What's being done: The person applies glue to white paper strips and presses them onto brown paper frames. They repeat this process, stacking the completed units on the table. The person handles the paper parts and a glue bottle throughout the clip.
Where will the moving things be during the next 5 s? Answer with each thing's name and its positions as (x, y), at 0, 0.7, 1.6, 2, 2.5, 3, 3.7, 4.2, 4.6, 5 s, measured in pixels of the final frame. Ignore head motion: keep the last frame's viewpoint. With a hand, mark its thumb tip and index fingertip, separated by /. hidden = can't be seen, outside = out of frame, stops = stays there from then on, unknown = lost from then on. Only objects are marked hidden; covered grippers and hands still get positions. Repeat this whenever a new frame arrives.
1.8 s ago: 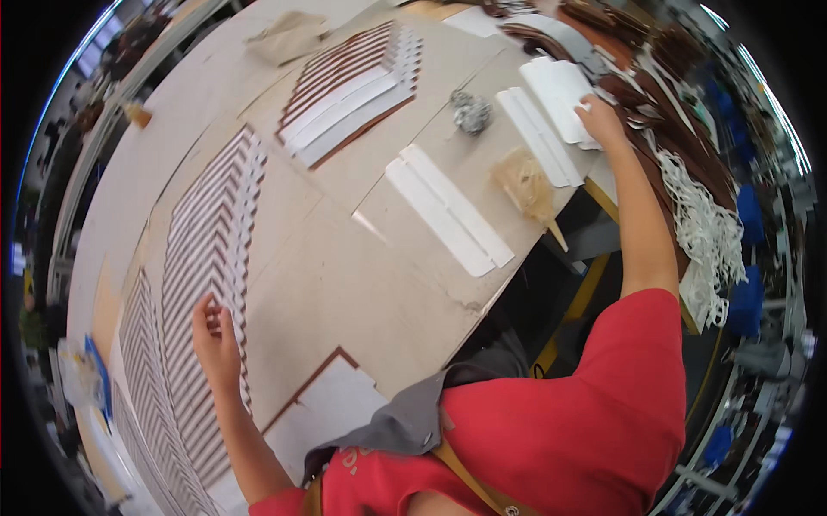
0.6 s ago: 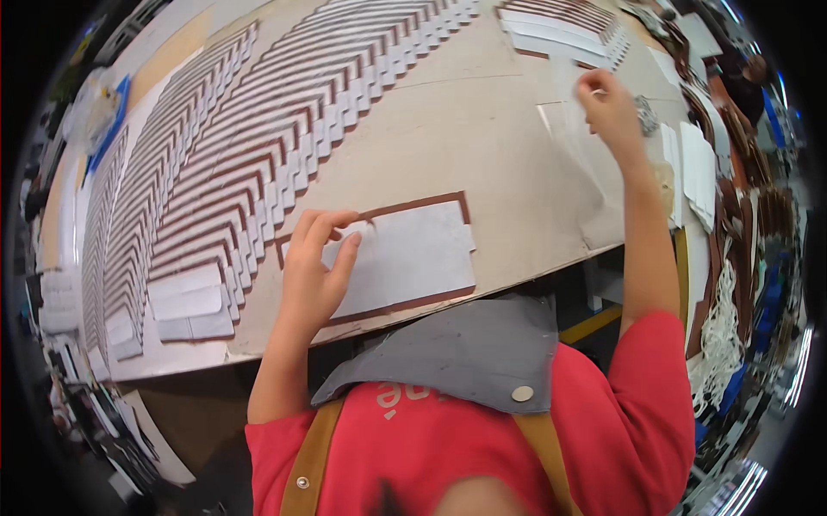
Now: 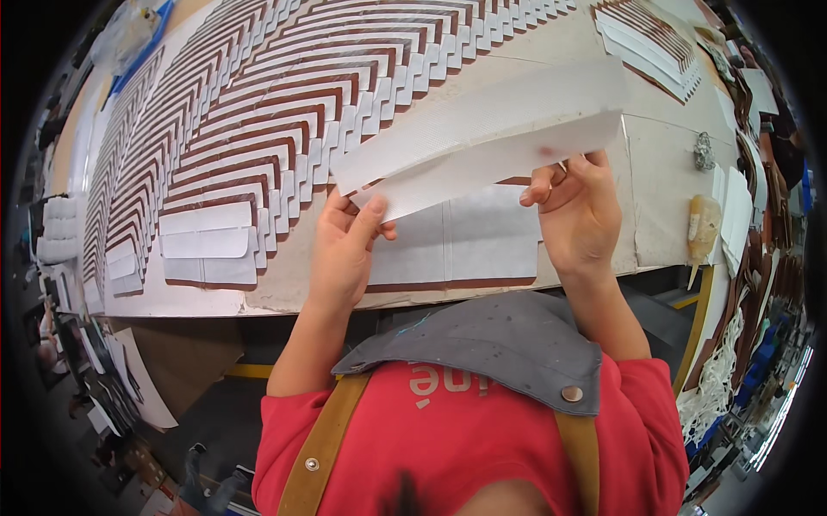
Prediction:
brown-edged panel with grey-white backing: (446, 243) (446, 243) (446, 243) (446, 243) (446, 243) (446, 243) (446, 243) (445, 231) (480, 179) (619, 74)
white slotted paper strip: (476, 139) (440, 223) (439, 221) (440, 220) (438, 218) (439, 218) (439, 218) (444, 213) (490, 164) (624, 64)
left hand: (376, 199)/(376, 177) (357, 249)/(342, 216) (359, 243)/(359, 217) (356, 244)/(353, 218) (426, 247)/(434, 221) (425, 250)/(432, 226) (398, 243)/(373, 204) (336, 206)/(311, 176) (388, 115)/(379, 83) (558, 30)/(546, 5)
right hand: (580, 154)/(567, 132) (524, 249)/(524, 221) (526, 241)/(520, 212) (540, 231)/(535, 212) (471, 192)/(470, 182) (472, 196)/(471, 191) (470, 190)/(472, 184) (478, 183)/(482, 181) (566, 202)/(562, 185) (670, 85)/(667, 80)

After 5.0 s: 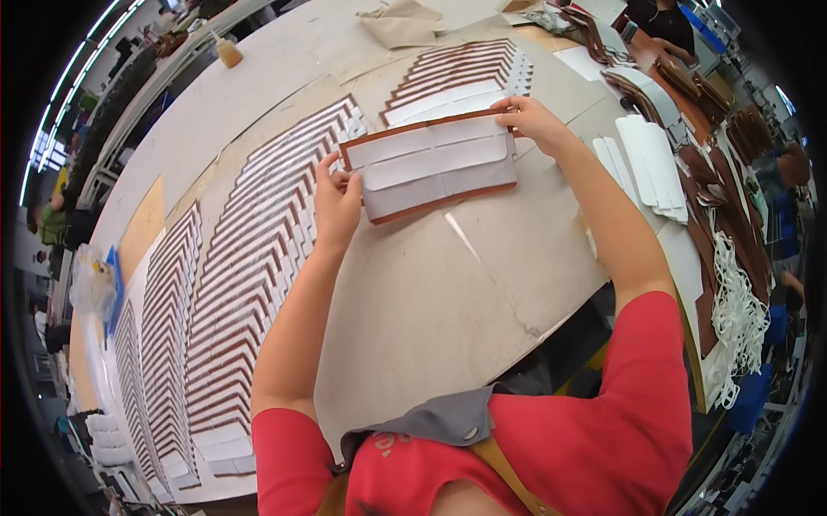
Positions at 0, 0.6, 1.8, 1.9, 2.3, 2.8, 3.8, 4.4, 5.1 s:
brown-edged panel with grey-white backing: (433, 165) (450, 132) stops
white slotted paper strip: (430, 151) (446, 120) stops
amber glue squeeze bottle: (606, 236) (606, 236) (606, 236) (606, 236) (606, 236) (606, 236) (643, 196) (648, 205) (648, 205)
left hand: (358, 176)/(340, 155) (388, 143)/(377, 129) (360, 240)/(356, 223) (371, 247)/(368, 228) (471, 310)/(491, 301) (521, 345)/(534, 340) (480, 328)/(512, 311) (559, 388)/(545, 339) (606, 352)/(621, 299)
right hand: (494, 118)/(491, 112) (491, 92)/(503, 84) (648, 178)/(661, 171) (648, 177)/(661, 171) (673, 168)/(671, 164) (681, 174)/(672, 172) (634, 191)/(636, 154) (598, 313)/(566, 231) (600, 139)/(592, 110)

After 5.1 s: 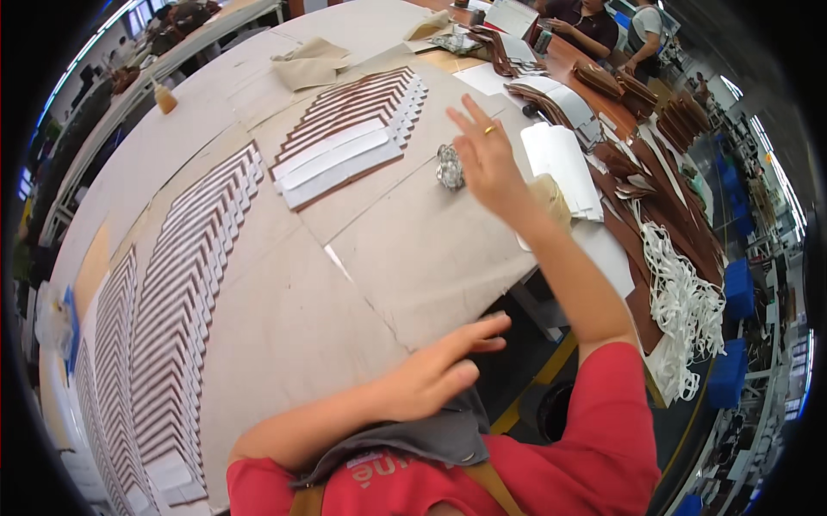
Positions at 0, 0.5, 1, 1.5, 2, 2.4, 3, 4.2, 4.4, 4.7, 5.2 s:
bundle of brown-edged panels: (507, 48) (507, 48) (507, 48) (507, 48) (507, 50) (498, 18) (309, 171) (286, 437) (282, 432) stops
left hand: (471, 364)/(491, 306) (371, 330)/(374, 297) (359, 342)/(367, 320) (354, 363)/(363, 343) (356, 365)/(365, 344) (367, 354)/(377, 329) (345, 313)/(334, 276) (232, 458)/(203, 433) (270, 437)/(237, 408) (303, 449)/(272, 417) (308, 394)/(299, 364)
right hand: (459, 147)/(449, 120) (495, 90)/(496, 95) (528, 72)/(542, 72) (524, 70)/(542, 72) (534, 64)/(541, 65) (522, 13)/(524, 12) (302, 35)/(294, 36) (300, 354)/(291, 345) (293, 427)/(264, 406) (359, 367)/(343, 338) (499, 201)/(502, 197)

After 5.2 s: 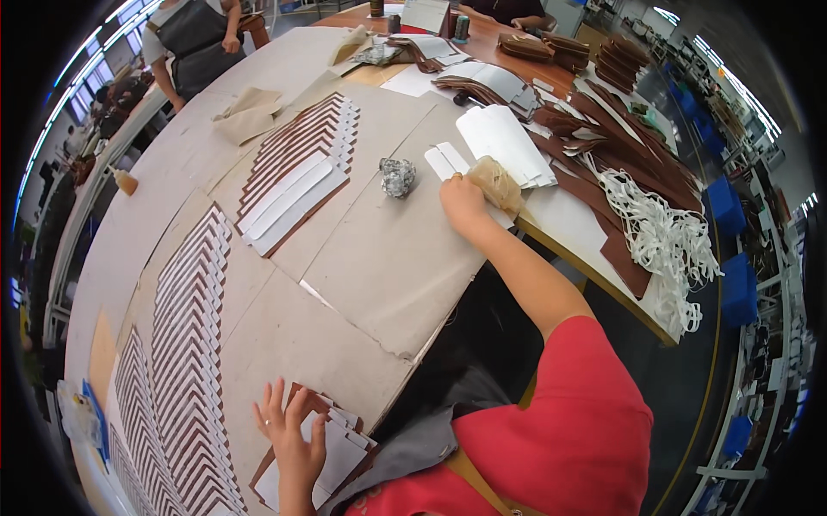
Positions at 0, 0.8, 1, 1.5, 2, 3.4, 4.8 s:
white slotted paper strip: (463, 181) (371, 307) (358, 314) (339, 338) (340, 341) hidden (324, 350)
white slotted paper strip: hidden hidden hidden (483, 131) (382, 200) (376, 231) (376, 231)
left hand: (318, 419)/(303, 393) (357, 304)/(355, 294) (348, 309)/(339, 290) (326, 341)/(299, 318) (321, 340)/(299, 317) (294, 340)/(297, 339) (372, 333)/(365, 314)
right hand: (453, 195)/(455, 190) (441, 171)/(450, 176) (502, 151)/(511, 141) (492, 115)/(491, 117) (408, 239)/(414, 225) (409, 241)/(413, 241) (438, 217)/(438, 206)

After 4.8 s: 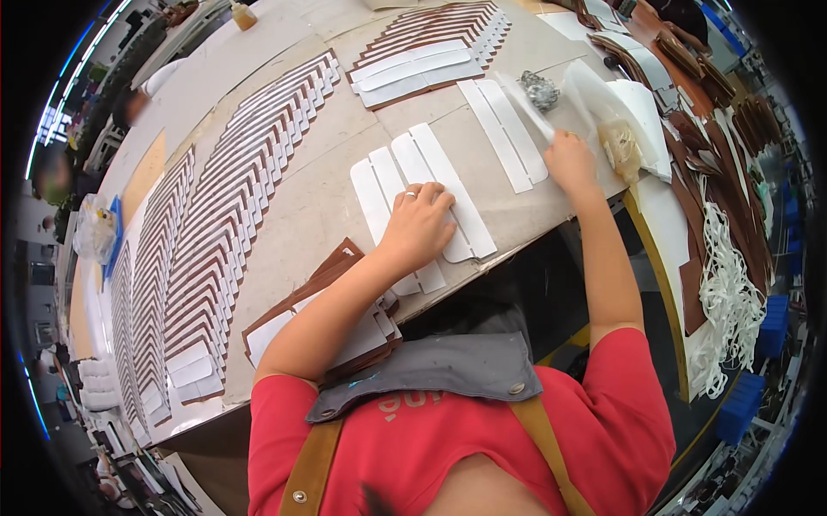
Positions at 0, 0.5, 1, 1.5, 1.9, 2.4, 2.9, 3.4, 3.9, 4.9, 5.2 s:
white slotted paper strip: (503, 133) (503, 133) (503, 133) (503, 133) (504, 128) (547, 117) (533, 151) stops
white slotted paper strip: (530, 110) (548, 102) (555, 128) (542, 116) (483, 164) (487, 176) stops
white slotted paper strip: (585, 97) (585, 97) (585, 97) (606, 106) (582, 114) stops
amber glue squeeze bottle: (620, 148) (620, 148) (620, 148) (620, 148) (620, 148) (620, 148) (616, 141) (619, 120) (418, 103) (424, 139) (449, 186)
left hand: (448, 224)/(450, 202) (461, 214)/(468, 197) (538, 178)/(522, 146) (525, 118)/(510, 95) (468, 183)/(445, 151) (484, 185)/(449, 151) (402, 213)/(398, 207) (375, 219)/(372, 210) (377, 225)/(374, 210) stops
right hand: (555, 151)/(559, 142) (569, 131)/(567, 120) (583, 142)/(571, 135) (592, 138)/(591, 131) (516, 143)/(526, 138) (555, 146)/(555, 141) (621, 123)/(634, 124) (633, 112)/(611, 113) (417, 93)/(419, 95) (422, 129)/(430, 126) (442, 186)/(452, 167)

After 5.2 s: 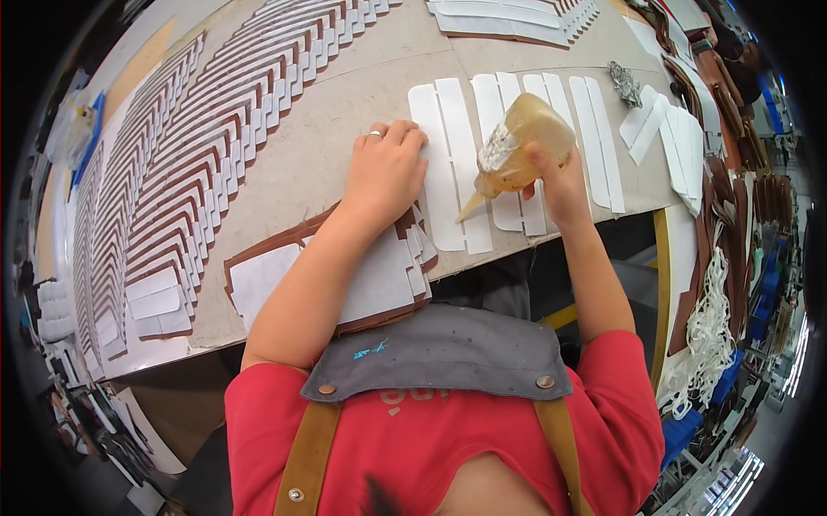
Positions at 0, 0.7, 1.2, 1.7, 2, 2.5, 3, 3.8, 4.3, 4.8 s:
amber glue squeeze bottle: (523, 146) (509, 32) (520, 94) (533, 201) (564, 128) (508, 42) (537, 59) (576, 160) (576, 50) (590, 96)
left hand: (417, 162)/(419, 144) (419, 162)/(420, 146) (417, 162)/(418, 146) (416, 159)/(419, 144) (419, 161)/(419, 145) (417, 162)/(418, 147) (418, 160)/(421, 144) (416, 159)/(418, 142) (483, 200)/(489, 177) (480, 201)/(486, 181)
right hand: (526, 145)/(526, 126) (517, 27)/(512, 29) (530, 86)/(523, 83) (515, 253)/(530, 157) (575, 149)/(579, 94) (502, 52)/(528, 33) (535, 59)/(546, 51) (598, 156)/(560, 133) (568, 41)/(558, 43) (585, 86)/(574, 83)

